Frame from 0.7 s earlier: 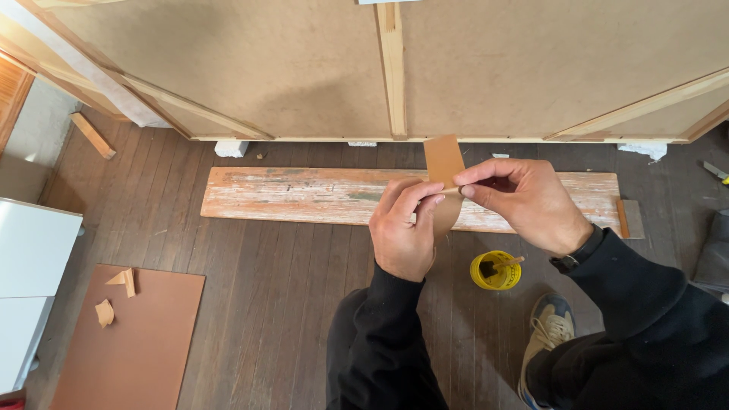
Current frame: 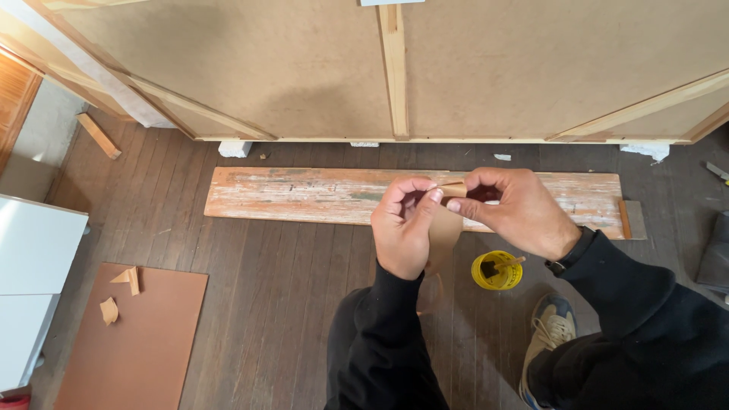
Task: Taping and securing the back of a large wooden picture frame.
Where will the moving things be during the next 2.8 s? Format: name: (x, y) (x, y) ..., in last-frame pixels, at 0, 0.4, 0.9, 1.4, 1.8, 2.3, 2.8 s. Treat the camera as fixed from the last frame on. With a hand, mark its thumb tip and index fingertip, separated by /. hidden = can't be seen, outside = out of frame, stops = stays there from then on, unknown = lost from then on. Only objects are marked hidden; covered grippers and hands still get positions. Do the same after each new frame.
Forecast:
strip of brown paper tape: (445, 228) (450, 232) (439, 232) (441, 233) (438, 232) (448, 230) (464, 228)
left hand: (436, 192)/(433, 185) (442, 185)/(452, 171) (409, 187)/(398, 164) (391, 185)/(400, 187) (424, 192)/(416, 187) (446, 194)/(449, 189) (417, 187)/(420, 187)
right hand: (455, 207)/(457, 197) (442, 205)/(457, 215) (436, 230)/(447, 244) (438, 229)/(454, 245) (443, 219)/(450, 230) (459, 203)/(461, 199) (455, 193)/(458, 193)

